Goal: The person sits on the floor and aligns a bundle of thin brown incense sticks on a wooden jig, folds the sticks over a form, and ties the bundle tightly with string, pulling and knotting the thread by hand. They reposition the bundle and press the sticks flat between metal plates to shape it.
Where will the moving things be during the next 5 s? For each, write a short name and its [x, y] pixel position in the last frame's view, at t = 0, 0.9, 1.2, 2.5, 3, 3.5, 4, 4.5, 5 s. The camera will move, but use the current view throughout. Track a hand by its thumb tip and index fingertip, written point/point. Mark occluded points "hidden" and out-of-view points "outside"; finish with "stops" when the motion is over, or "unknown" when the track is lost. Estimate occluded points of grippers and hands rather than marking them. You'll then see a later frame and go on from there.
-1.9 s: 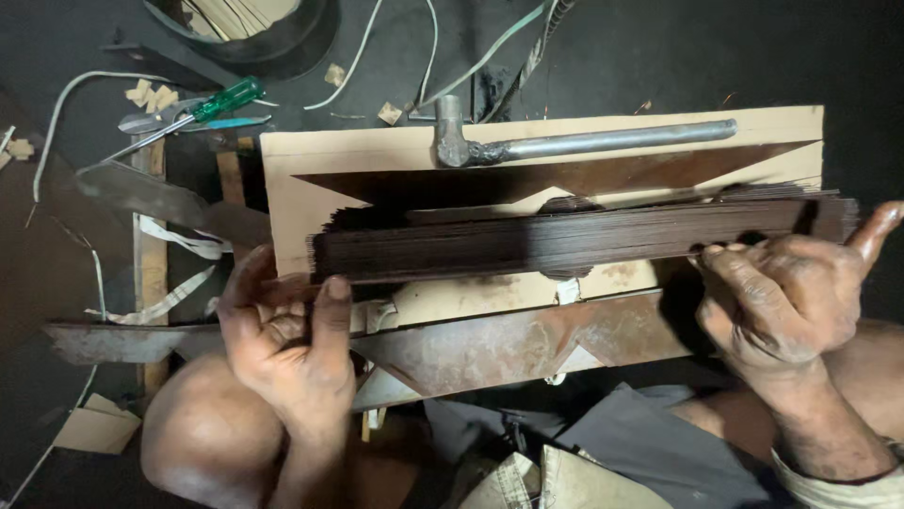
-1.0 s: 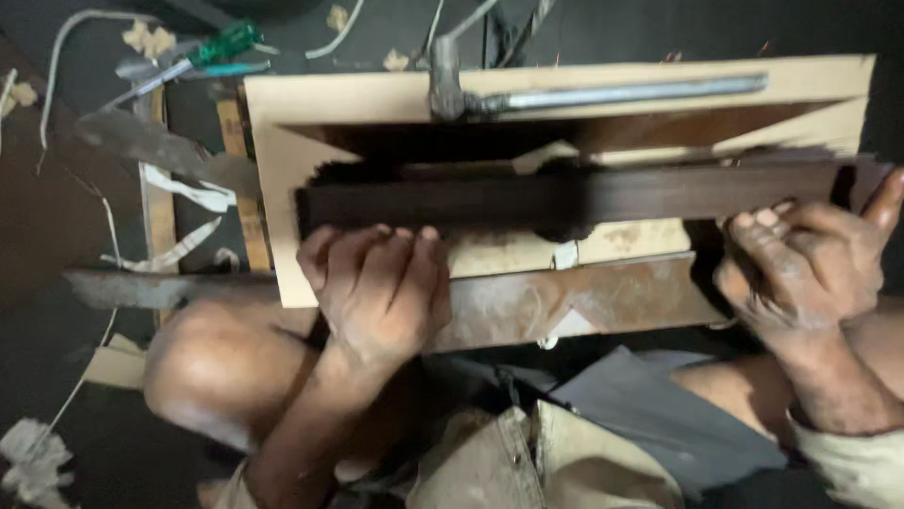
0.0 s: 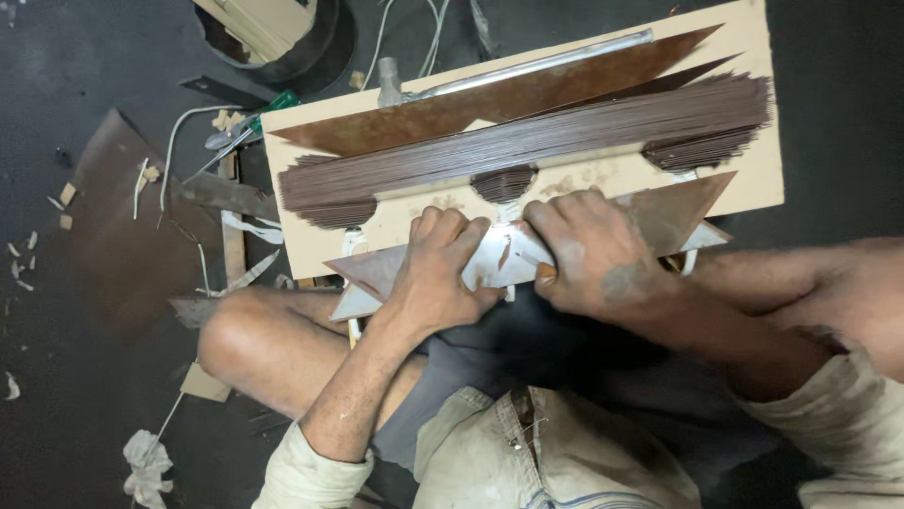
brown steel lamination with angled ends: [525, 252] [564, 350] [549, 331] [550, 410] [534, 405] [529, 411] [464, 416] [460, 427] [483, 437]
left hand: [495, 293]/[491, 225] [509, 346]/[516, 313] [476, 323]/[470, 331] [498, 445]/[477, 376] [450, 423]/[417, 393] [425, 453]/[423, 411] [420, 466]/[387, 413] [423, 466]/[381, 437] [401, 444]/[401, 425]
right hand: [545, 271]/[531, 215] [580, 348]/[598, 306] [618, 337]/[631, 300] [651, 388]/[646, 352] [656, 354]/[643, 338] [627, 365]/[615, 334] [551, 297]/[532, 233] [538, 278]/[527, 222] [604, 283]/[595, 241]

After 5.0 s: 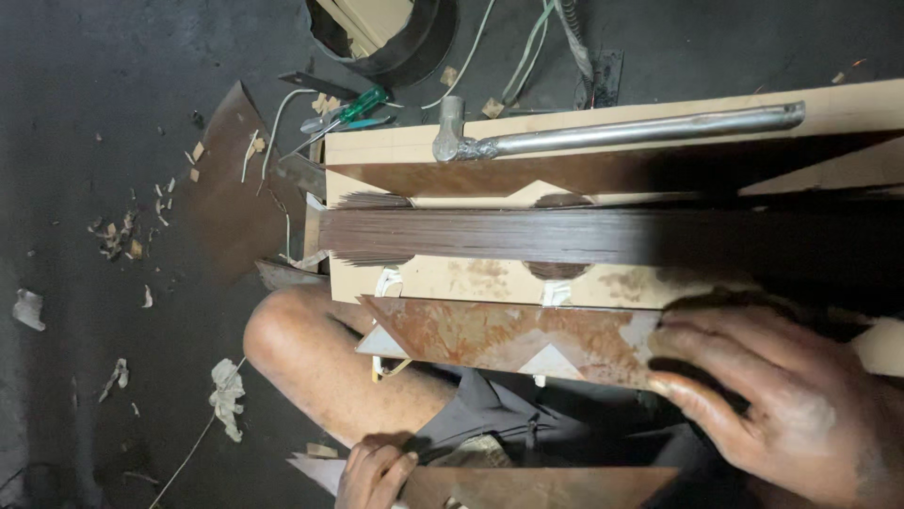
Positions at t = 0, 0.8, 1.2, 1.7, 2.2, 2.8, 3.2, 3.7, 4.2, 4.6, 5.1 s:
brown steel lamination with angled ends: [494, 488] [478, 456] [474, 425] stops
rust-mottled notched steel lamination: [579, 336] [561, 334] [558, 364] [575, 353] [588, 313] [565, 292] [527, 305] [522, 290] [534, 303] [550, 353] [556, 384]
grey notched steel lamination: hidden hidden hidden [583, 365] [583, 365] [583, 365] [562, 362] [556, 355] [547, 368] [604, 475] [581, 428]
left hand: [411, 471]/[414, 453] outside/[402, 453] [531, 400]/[505, 320] [535, 374]/[511, 329] [510, 326]/[517, 310] [464, 312]/[440, 280] [472, 320]/[450, 278] [468, 307]/[445, 261] [469, 319]/[441, 265] [496, 343]/[489, 292] [464, 408]/[467, 324]
right hand: [659, 390]/[661, 337] [580, 360]/[573, 311] [579, 387]/[584, 347] [806, 414]/[856, 363] outside [661, 451]/[659, 415] [610, 393]/[579, 336] [618, 373]/[569, 319] [607, 392]/[572, 342] [665, 506]/[641, 459] [657, 487]/[608, 400]

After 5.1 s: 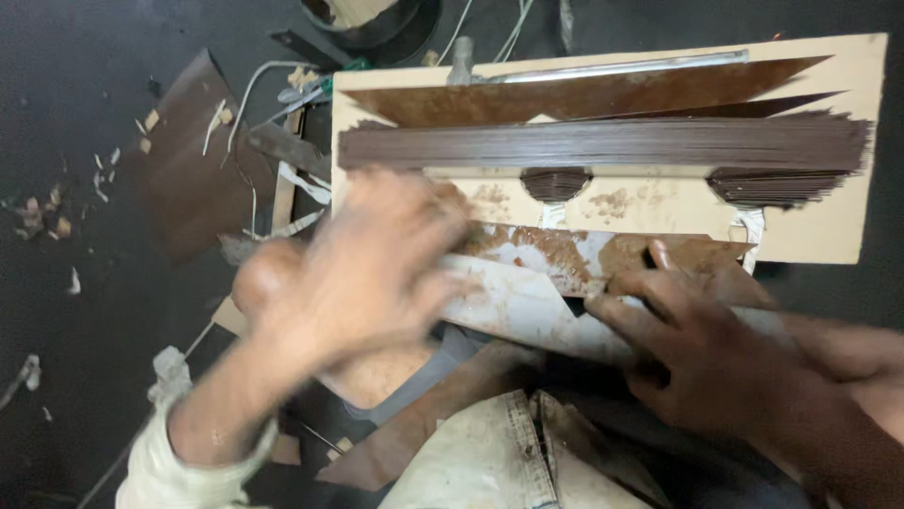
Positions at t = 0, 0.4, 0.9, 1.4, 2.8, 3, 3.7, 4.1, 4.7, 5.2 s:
grey notched steel lamination: [572, 321] [555, 282] [564, 217] [589, 209] [756, 168] [763, 175] hidden hidden [563, 184] [566, 180]
left hand: [480, 289]/[481, 222] [499, 296]/[523, 264] [479, 243]/[508, 212] [634, 244]/[713, 197] [751, 198]/[854, 128] [763, 204]/[868, 142] [796, 192]/[887, 138] [518, 176]/[526, 134] [500, 198]/[505, 176] [506, 191]/[504, 169]
right hand: [631, 374]/[593, 299] [624, 324]/[592, 279] [805, 272]/[797, 261] [804, 234]/[802, 224] [804, 211]/[833, 213] [798, 212]/[827, 216] outside [808, 214]/[823, 198] [760, 226]/[767, 210] [751, 228]/[758, 209]

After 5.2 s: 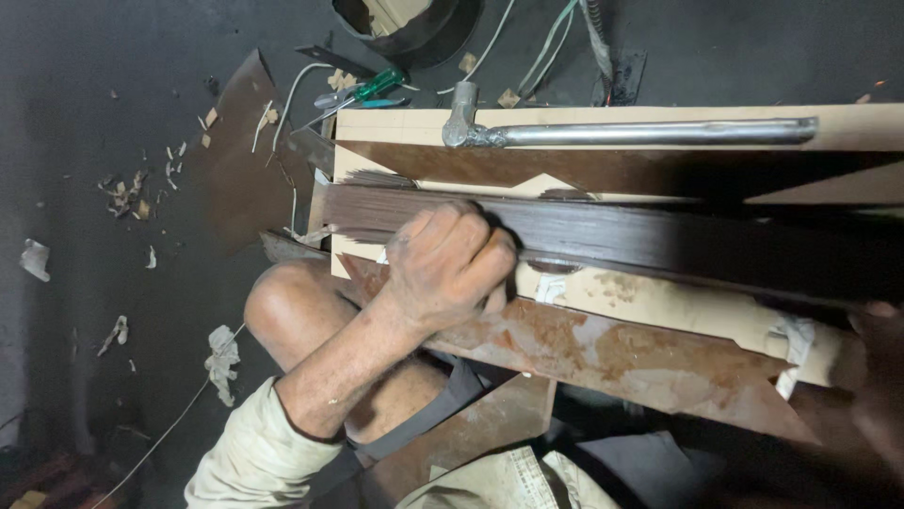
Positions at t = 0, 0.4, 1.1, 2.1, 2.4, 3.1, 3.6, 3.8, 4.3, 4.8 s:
rust-mottled notched steel lamination: [565, 344] [565, 344] [565, 344] [565, 344] [544, 326] [580, 330] [626, 381] [623, 376] [625, 361] [617, 304]
left hand: [502, 267]/[499, 247] [500, 261]/[498, 245] [513, 250]/[508, 240] [461, 260]/[468, 241] [483, 358]/[477, 290] [483, 380]/[468, 326] [358, 361]/[341, 344] [350, 344]/[345, 330] [360, 327]/[354, 304] [350, 305]/[343, 289]
right hand: [813, 329]/[824, 310] [811, 336]/[820, 317] [824, 327]/[838, 305] [808, 341]/[829, 313] [527, 371]/[537, 312] [554, 387]/[578, 343] [634, 425]/[672, 410] [632, 418]/[640, 387] [649, 410]/[626, 367] [649, 353]/[642, 310]

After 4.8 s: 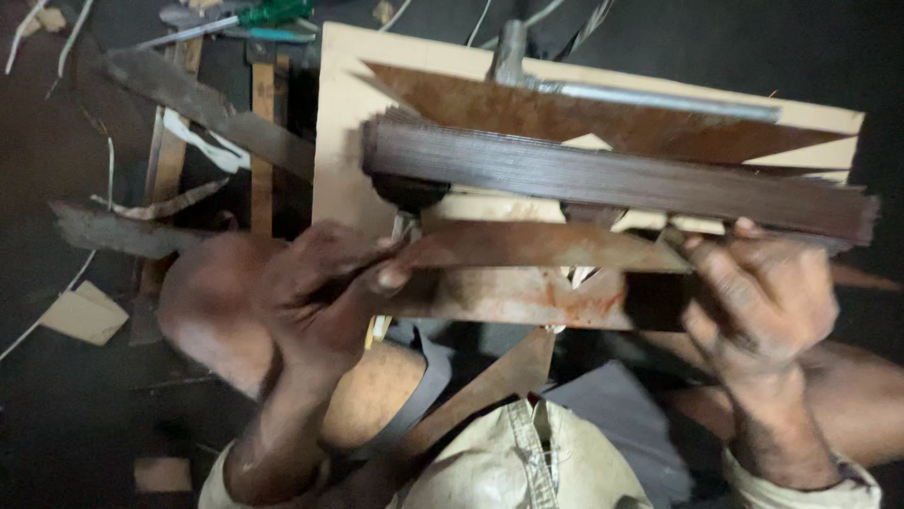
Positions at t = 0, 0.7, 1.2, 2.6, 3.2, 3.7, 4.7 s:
rust-mottled notched steel lamination: [636, 252] [659, 236] [706, 273] [656, 315] [617, 329] [628, 320] [630, 89]
dark brown notched steel lamination: [600, 120] [600, 120] [600, 120] [600, 120] [600, 120] [600, 120] [574, 79]
rust-streaked grey steel lamination: [572, 300] [572, 300] [575, 320] hidden [549, 312] [559, 291] [552, 273]
left hand: [394, 271]/[383, 253] [518, 340]/[524, 297] [532, 331]/[570, 321] [531, 337]/[572, 300] [509, 341]/[550, 302] [540, 326]/[575, 265] [523, 86]/[511, 38]
right hand: [681, 286]/[694, 250] [701, 271]/[711, 242] [761, 301]/[772, 291] [660, 348]/[680, 293] [597, 346]/[588, 280] [612, 325]/[588, 272] [595, 115]/[597, 32]

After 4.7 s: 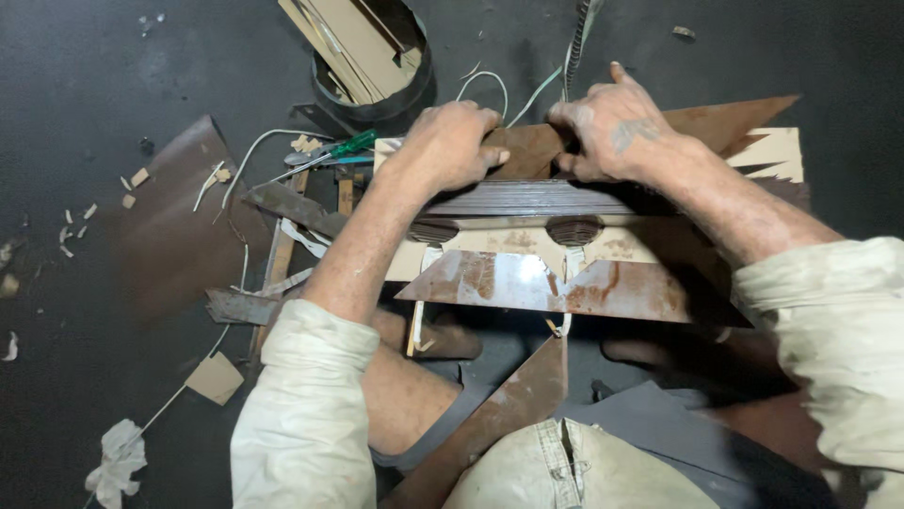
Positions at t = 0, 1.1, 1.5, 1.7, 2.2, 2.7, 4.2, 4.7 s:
rust-mottled notched steel lamination: [579, 144] [607, 337] [614, 297] [603, 262] [560, 261] [537, 201] [581, 226] [605, 219]
dark brown notched steel lamination: [544, 147] [605, 344] [617, 306] [609, 267] [571, 264] [556, 205] [592, 229] [611, 223]
left hand: [504, 156]/[494, 130] [584, 367]/[576, 289] [545, 338]/[511, 274] [425, 252]/[419, 237] [435, 265]/[428, 249] [427, 255]/[371, 217] [383, 214]/[397, 217] [361, 220]/[378, 223]
right hand: [554, 165]/[543, 115] [618, 361]/[616, 299] [617, 316]/[627, 269] [623, 284]/[640, 250] [570, 287]/[544, 255] [513, 229]/[491, 199] [617, 247]/[623, 230] [640, 240]/[667, 223]

